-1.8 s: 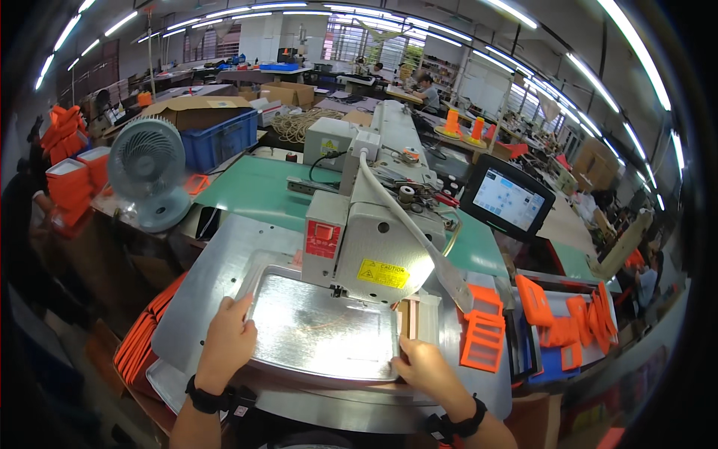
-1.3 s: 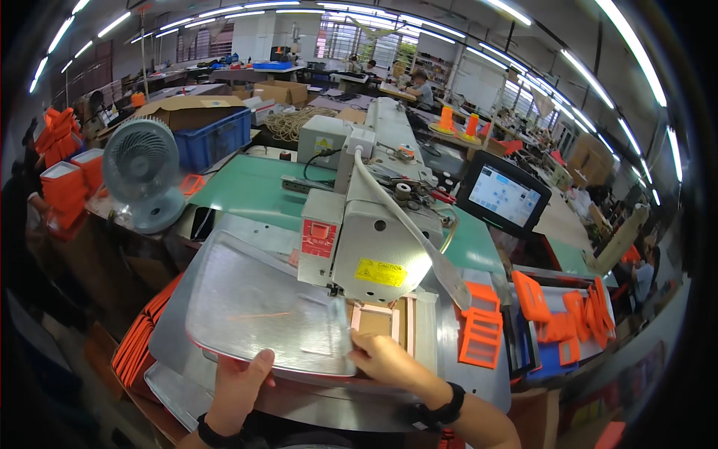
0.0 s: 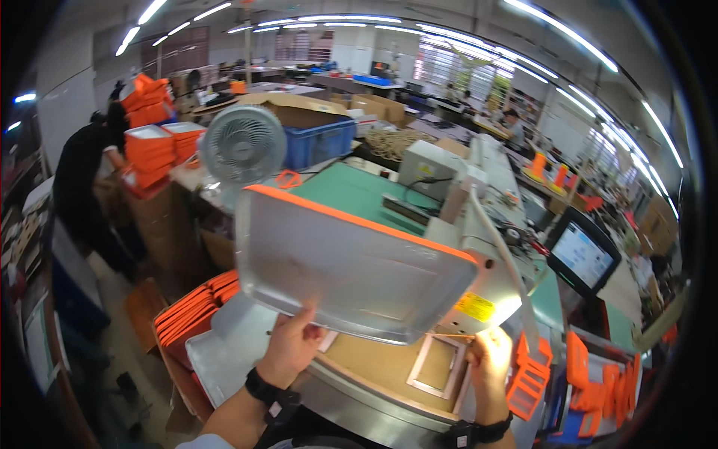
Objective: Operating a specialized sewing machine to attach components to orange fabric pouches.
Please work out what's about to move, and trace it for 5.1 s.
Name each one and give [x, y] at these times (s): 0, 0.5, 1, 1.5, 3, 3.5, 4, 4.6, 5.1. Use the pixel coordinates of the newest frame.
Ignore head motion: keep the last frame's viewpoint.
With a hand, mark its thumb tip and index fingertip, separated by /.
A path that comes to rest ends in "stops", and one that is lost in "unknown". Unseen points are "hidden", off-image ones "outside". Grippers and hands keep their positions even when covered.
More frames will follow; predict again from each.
orange pouch panel with silver lining: [346, 269] [144, 272] [222, 371] [221, 372] hidden hidden hidden hidden hidden
orange-framed clear window patch: [525, 395] [525, 395] [525, 395] [525, 395] [518, 396] [439, 366] [435, 362] stops
left hand: [307, 300]/[305, 294] [150, 315]/[151, 313] [195, 369]/[193, 364] [180, 348]/[167, 335] [375, 332]/[385, 321] [395, 365]/[415, 357] [401, 372]/[423, 359] [406, 380]/[426, 357] [405, 379]/[426, 357]
right hand: [478, 333]/[476, 338] [419, 377]/[421, 382] [418, 378]/[416, 384] [404, 386]/[407, 385] [524, 412]/[535, 395] [440, 378]/[444, 360] [433, 380]/[443, 357] [449, 367]/[452, 356] [440, 385]/[451, 356]

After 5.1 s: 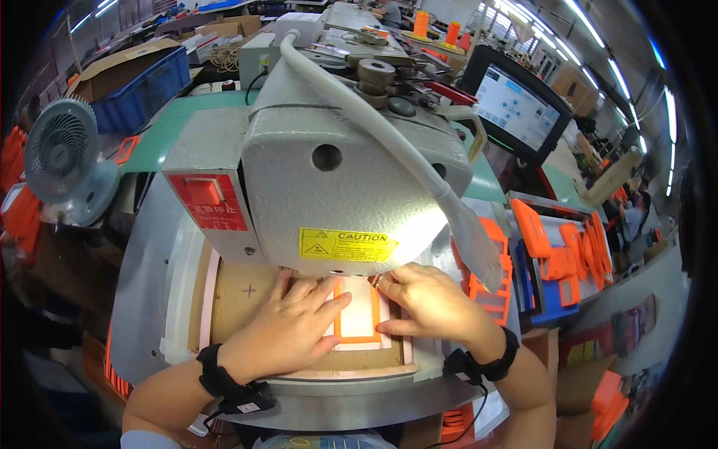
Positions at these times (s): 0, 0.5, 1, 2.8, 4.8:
orange pouch panel with silver lining: hidden hidden [537, 399] [435, 431] [299, 314]
orange-framed clear window patch: [357, 310] [353, 316] [353, 301] [371, 338] hidden
left hand: [332, 340]/[346, 303] [329, 367]/[357, 341] [320, 360]/[339, 333] outside [238, 367]/[247, 355]
right hand: [381, 329]/[379, 286] [382, 346]/[380, 297] [432, 346]/[445, 296] outside [406, 370]/[397, 354]

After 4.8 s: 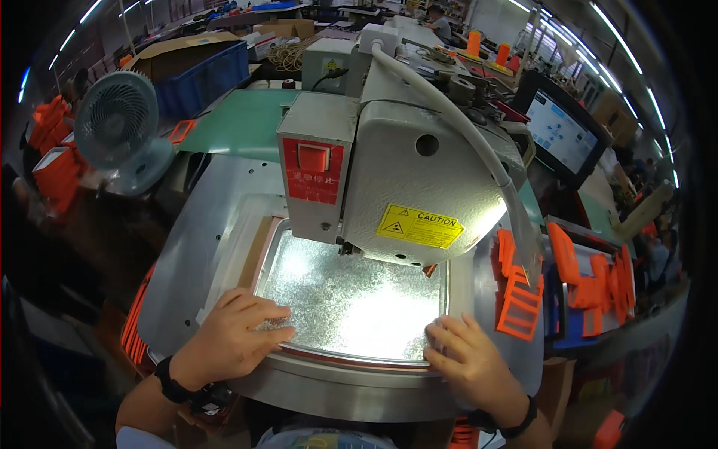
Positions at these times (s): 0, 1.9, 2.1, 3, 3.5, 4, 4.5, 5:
orange pouch panel with silver lining: [350, 297] [408, 302] [415, 302] [355, 305] [351, 307] stops
left hand: [276, 344]/[289, 334] [339, 370]/[362, 308] [338, 370]/[362, 309] [357, 369]/[378, 322] [358, 368]/[382, 322] [363, 365]/[387, 317] unknown
right hand: [437, 367]/[432, 351] [427, 289]/[424, 278] [415, 302]/[418, 284] [438, 357]/[444, 294] [437, 357]/[447, 279] stops

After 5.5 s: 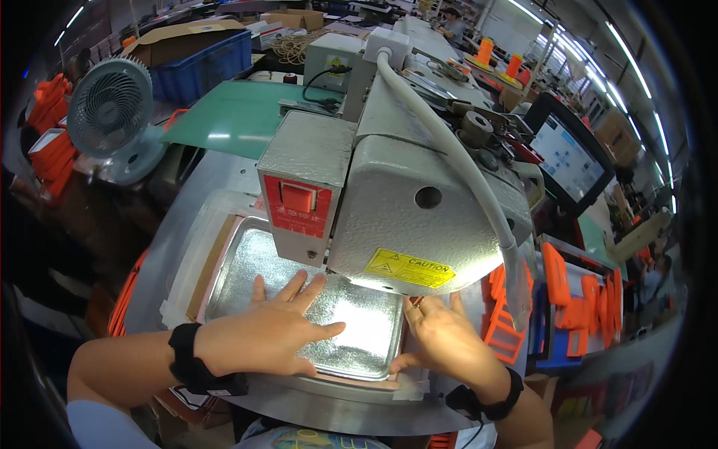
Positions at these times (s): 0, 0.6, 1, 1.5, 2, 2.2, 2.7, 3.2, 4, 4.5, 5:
orange pouch panel with silver lining: [309, 309] [304, 286] [317, 292] [348, 304] [376, 304] [371, 302] [354, 279] [338, 304] [256, 281] [129, 290] [214, 222]
left hand: [311, 372]/[339, 329] [305, 347]/[335, 305] [314, 323]/[328, 285] [319, 304]/[305, 282] [365, 312]/[353, 285] [367, 312]/[363, 292] [354, 306]/[354, 258] [286, 305]/[276, 270] [198, 324]/[184, 286] [96, 329]/[103, 316] [159, 291]/[165, 281]
right hand: [390, 373]/[409, 301] [389, 351]/[403, 295] [408, 313]/[398, 280] [436, 301]/[417, 274] [426, 273]/[413, 242] [429, 291]/[422, 256] [422, 310]/[421, 241] [408, 353]/[434, 289] [350, 329]/[357, 309] [294, 378]/[283, 359] [420, 289]/[419, 289]

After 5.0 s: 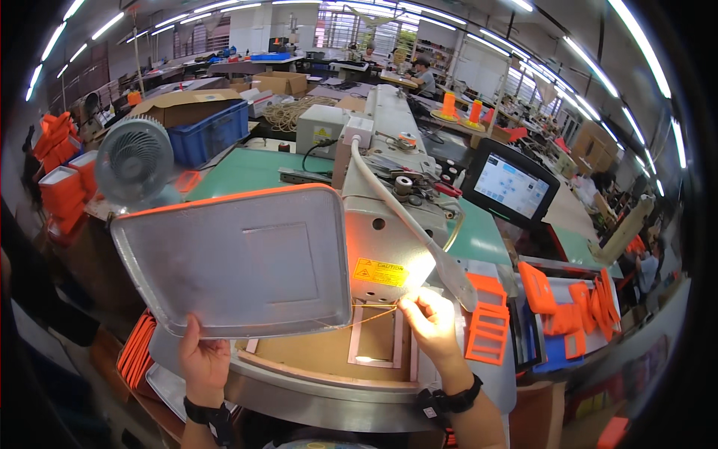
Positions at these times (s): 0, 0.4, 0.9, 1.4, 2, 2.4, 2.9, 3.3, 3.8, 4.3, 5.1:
orange pouch panel with silver lining: [236, 264] [210, 268] [194, 279] [120, 332] [134, 341] [134, 342] [103, 377] [172, 385] [205, 387] [198, 407] hidden
orange-framed clear window patch: hidden hidden hidden [120, 348] [126, 365] [126, 365] [127, 405] hidden hidden hidden hidden
orange sewing thread: [376, 315] [385, 303] hidden hidden hidden hidden hidden hidden hidden hidden hidden
left hand: [188, 317]/[193, 310] [178, 325]/[179, 317] [166, 333]/[165, 323] [171, 319]/[197, 300] [192, 324]/[221, 306] [191, 326]/[219, 308] [124, 349]/[132, 339] [128, 389]/[128, 384] [163, 377]/[151, 373] [175, 354]/[168, 323] [284, 320]/[293, 287]
right hand: [400, 305]/[399, 305] [390, 325]/[392, 333] [327, 389]/[312, 377] [330, 382]/[317, 377] [330, 381]/[319, 377] [330, 381]/[318, 377] [327, 382]/[315, 379] [331, 379]/[319, 376] [336, 387]/[322, 377] [400, 442]/[389, 429] [492, 361]/[501, 344]

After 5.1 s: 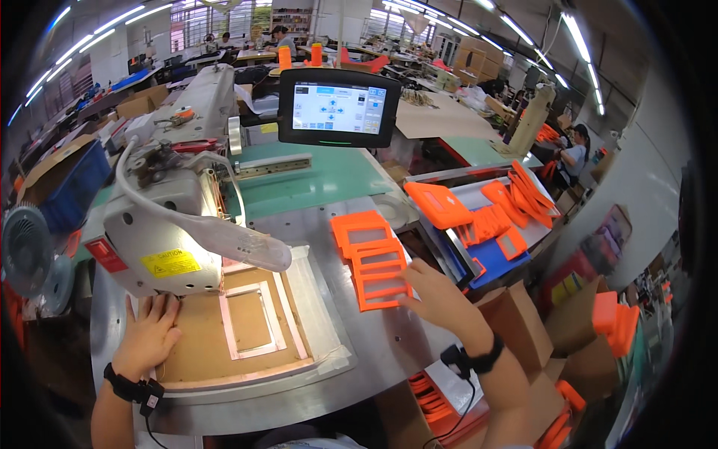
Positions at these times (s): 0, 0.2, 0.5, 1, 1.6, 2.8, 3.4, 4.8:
orange-framed clear window patch: [384, 288] [379, 287] [387, 284] [276, 316] [262, 321] [257, 326] [248, 319] [242, 318]
orange pouch panel with silver lining: [454, 385] [454, 385] [454, 385] [454, 385] [454, 385] [454, 385] [454, 385] [519, 329]
left hand: [178, 338]/[172, 303] [162, 337]/[153, 302] [225, 364]/[232, 326] [222, 347]/[228, 310] [239, 352]/[242, 319] [243, 367]/[264, 348] [229, 362]/[236, 350] [237, 365]/[251, 347]
right hand: [402, 301]/[403, 279] [386, 302]/[383, 272] [396, 290]/[396, 269] [282, 310]/[276, 294] [274, 319]/[274, 304] [292, 345]/[282, 307] [444, 330]/[441, 297] [533, 370]/[532, 370]

